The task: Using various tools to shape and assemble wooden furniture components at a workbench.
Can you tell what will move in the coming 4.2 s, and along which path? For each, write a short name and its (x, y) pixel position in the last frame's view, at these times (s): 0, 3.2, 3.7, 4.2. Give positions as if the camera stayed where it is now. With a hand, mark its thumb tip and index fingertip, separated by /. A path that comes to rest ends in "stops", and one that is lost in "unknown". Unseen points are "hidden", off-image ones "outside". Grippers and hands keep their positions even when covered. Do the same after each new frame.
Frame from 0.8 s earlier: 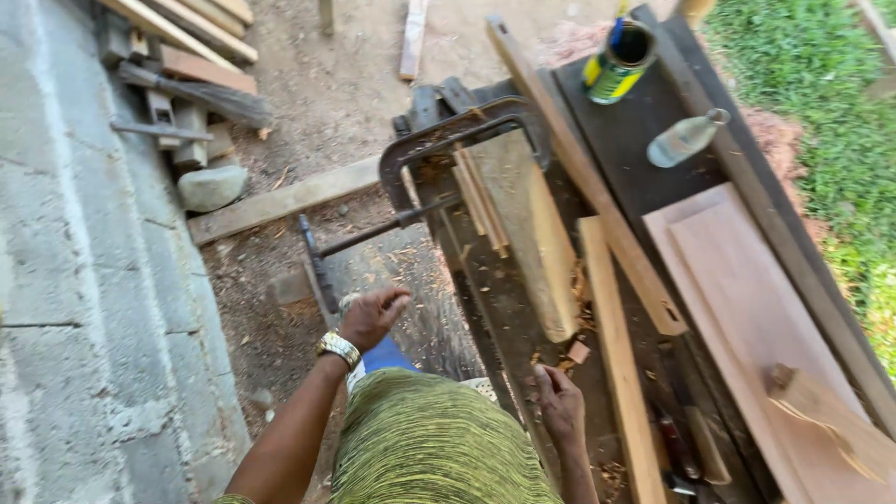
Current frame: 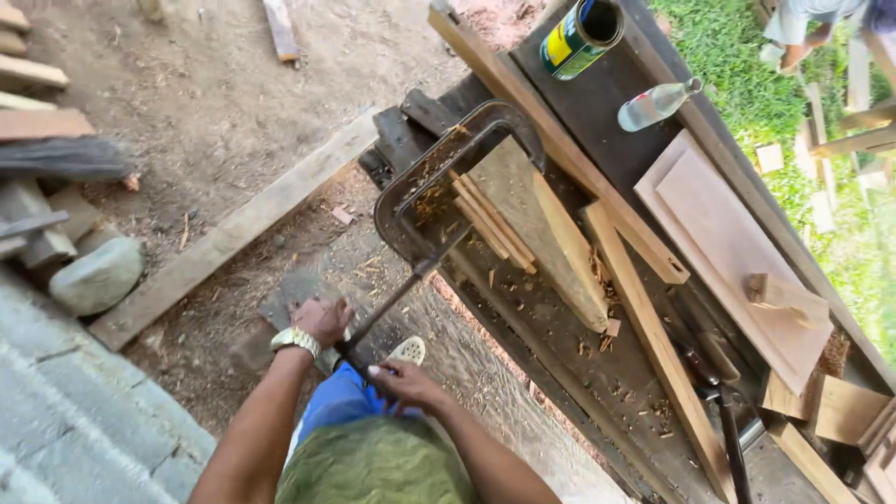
large metal C-clamp: (420, 224) (560, 253) (748, 395) outside
right hand: (371, 372)/(374, 382) (505, 270)/(503, 264) (660, 389)/(637, 365) outside

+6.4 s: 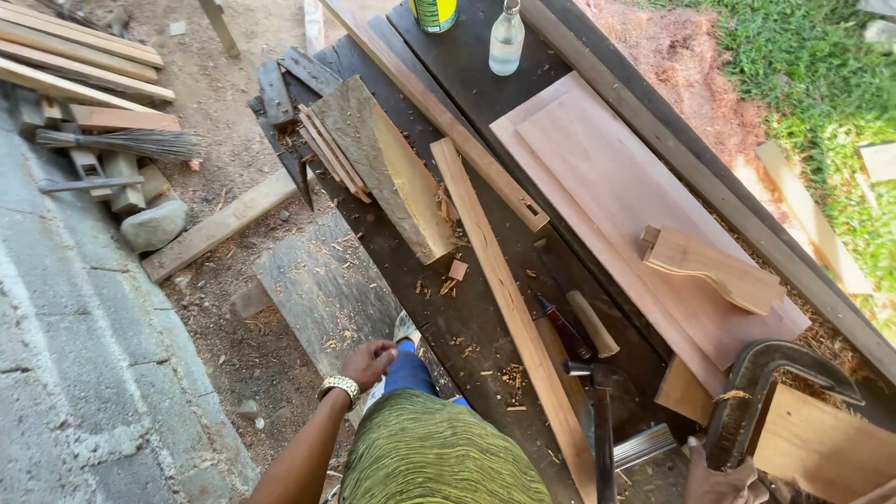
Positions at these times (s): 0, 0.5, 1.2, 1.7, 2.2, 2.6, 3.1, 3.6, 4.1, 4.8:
large metal C-clamp: (749, 413) (642, 375) stops
long grooved wooden rail: (514, 315) (513, 303) (495, 297) (489, 294) (488, 292) (499, 298) (499, 298) (499, 298) (512, 308) (487, 334)
short yellowish wooden piece with tenons: (335, 151) (335, 151) (332, 156) (329, 159) (289, 149) (333, 161) (385, 171) (479, 155) (415, 98) (346, 78)
left hand: (392, 350)/(394, 348) (363, 208)/(358, 206) (346, 181)/(312, 165) (327, 183)/(334, 183) (258, 163)/(310, 154) (308, 171)/(335, 179) (371, 196)/(376, 185) (474, 175)/(483, 147) (419, 108)/(416, 84) (354, 89)/(344, 63)
right hand: (689, 440)/(746, 464) (517, 365)/(553, 358) (488, 339)/(522, 323) (491, 330)/(528, 317) (476, 325)/(505, 325) (479, 343)/(498, 342) (485, 342)/(504, 337) (481, 330)/(502, 327) (497, 359)/(544, 351) (479, 365)/(510, 360)

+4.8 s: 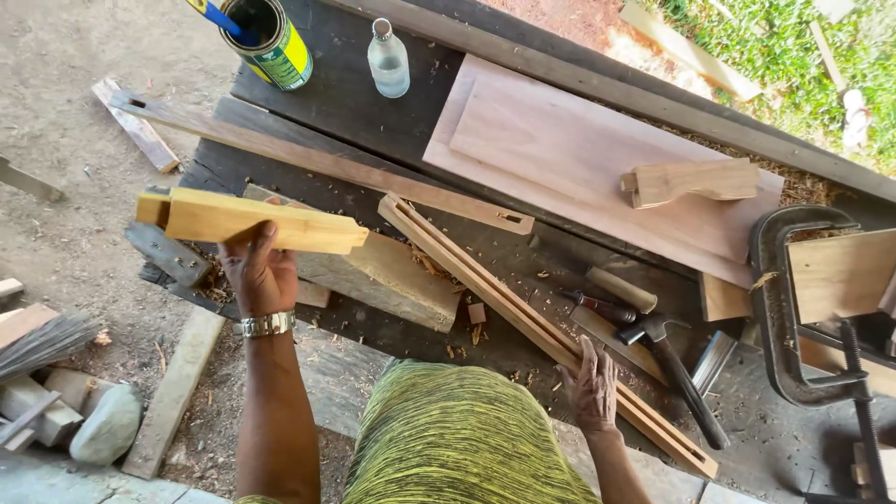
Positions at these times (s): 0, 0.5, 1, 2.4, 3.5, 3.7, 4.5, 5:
long grooved wooden rail: (543, 333) (561, 338) (563, 335) (546, 332) (510, 378) (517, 376) (530, 383) (535, 383)
short yellowish wooden piece with tenons: (252, 221) (293, 175) (400, 144) outside outside outside outside outside
left hand: (272, 228)/(237, 207) (305, 181)/(276, 153) (421, 164)/(409, 127) (559, 357)/(578, 332) (518, 380)/(534, 364) (520, 379)/(536, 361) (516, 396)/(538, 369) (512, 395)/(537, 373)
right hand: (558, 366)/(582, 344) (580, 370)/(594, 350) (573, 359)/(595, 330) outside outside outside outside outside

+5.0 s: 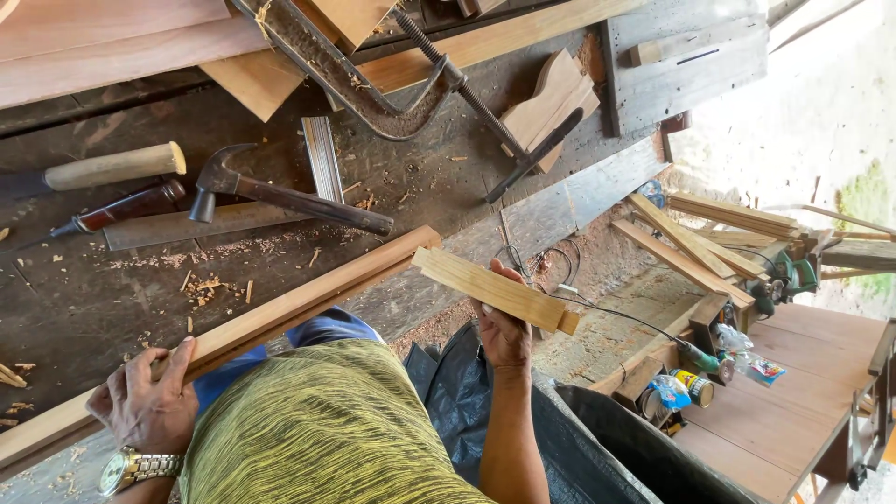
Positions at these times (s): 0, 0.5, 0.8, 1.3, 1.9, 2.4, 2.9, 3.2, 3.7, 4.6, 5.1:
long grooved wooden rail: (217, 347) (222, 345) (223, 340) (222, 347) (173, 360) (191, 345) (194, 346) (194, 346) (219, 341) (242, 338) (250, 339)
short yellowish wooden piece with tenons: (496, 290) (494, 283) (500, 282) (494, 279) (512, 276) (494, 269) (494, 262) (490, 258) (483, 295) (478, 283) (484, 282)
left hand: (186, 388)/(190, 346) (193, 388)/(194, 342) (198, 387)/(197, 342) (197, 389)/(199, 343) (187, 374)/(193, 333) (183, 365)/(196, 324) (185, 361)/(202, 322) (189, 360)/(206, 324) (202, 369)/(217, 329) (217, 383)/(221, 335) (220, 378)/(228, 337)
right hand: (485, 309)/(506, 270) (495, 291)/(497, 277) (515, 270)/(500, 284) (509, 270)/(493, 287) (507, 285)/(516, 268) (484, 279)/(497, 264) (477, 273)/(489, 266) (470, 269)/(482, 261) (469, 308)/(497, 296) (459, 295)/(466, 286) (466, 293)/(490, 285)

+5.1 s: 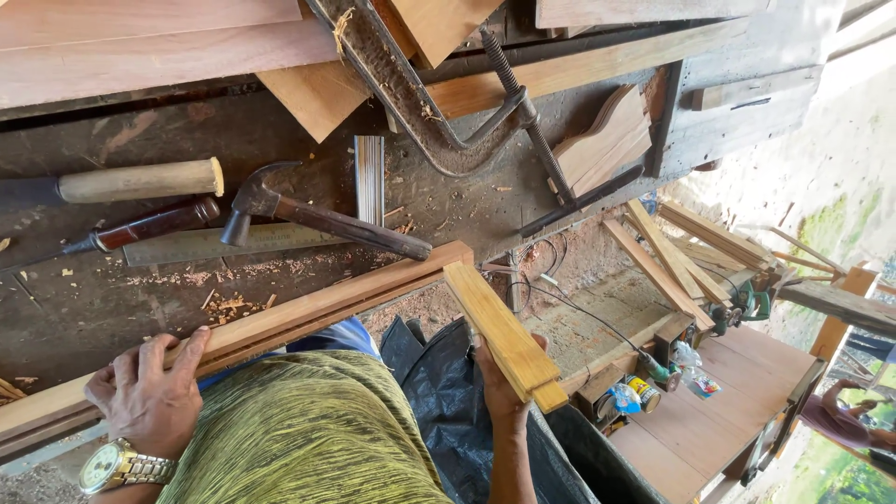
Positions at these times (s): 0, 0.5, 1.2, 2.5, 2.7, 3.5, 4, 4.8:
long grooved wooden rail: (231, 344) (226, 349) (215, 348) (153, 479) outside (208, 365) (211, 383) outside
short yellowish wooden piece with tenons: (504, 335) (515, 319) (561, 309) (177, 427) outside outside outside outside
left hand: (186, 378)/(204, 334) (184, 376)/(206, 327) (203, 372)/(215, 325) outside outside outside outside outside
right hand: (481, 342)/(509, 340) (492, 328)/(510, 315) (561, 312)/(568, 305) (191, 463)/(173, 426) outside (245, 397)/(242, 345) (262, 386)/(286, 361) (49, 443)/(115, 395)

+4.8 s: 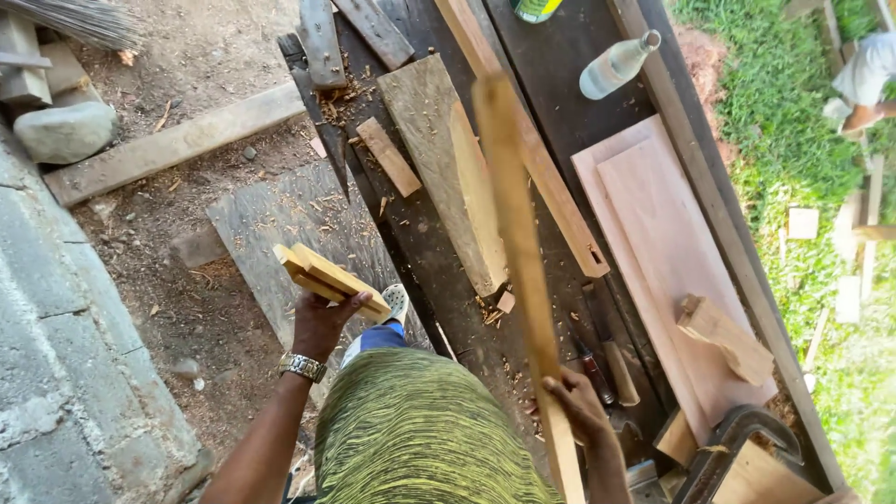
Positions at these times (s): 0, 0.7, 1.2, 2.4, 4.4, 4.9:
long grooved wooden rail: (532, 301) (519, 301) (506, 319) (486, 345) (462, 336) (462, 336)
short yellowish wooden piece with tenons: (330, 280) (338, 270) (343, 269) (349, 253) hidden hidden
left hand: (366, 298)/(347, 272) (371, 292)/(353, 264) (373, 291)/(355, 260) (382, 277)/(367, 247) unknown
right hand: (548, 381)/(535, 381) (531, 374)/(522, 378) (519, 373)/(512, 379) (515, 386)/(526, 372) outside outside

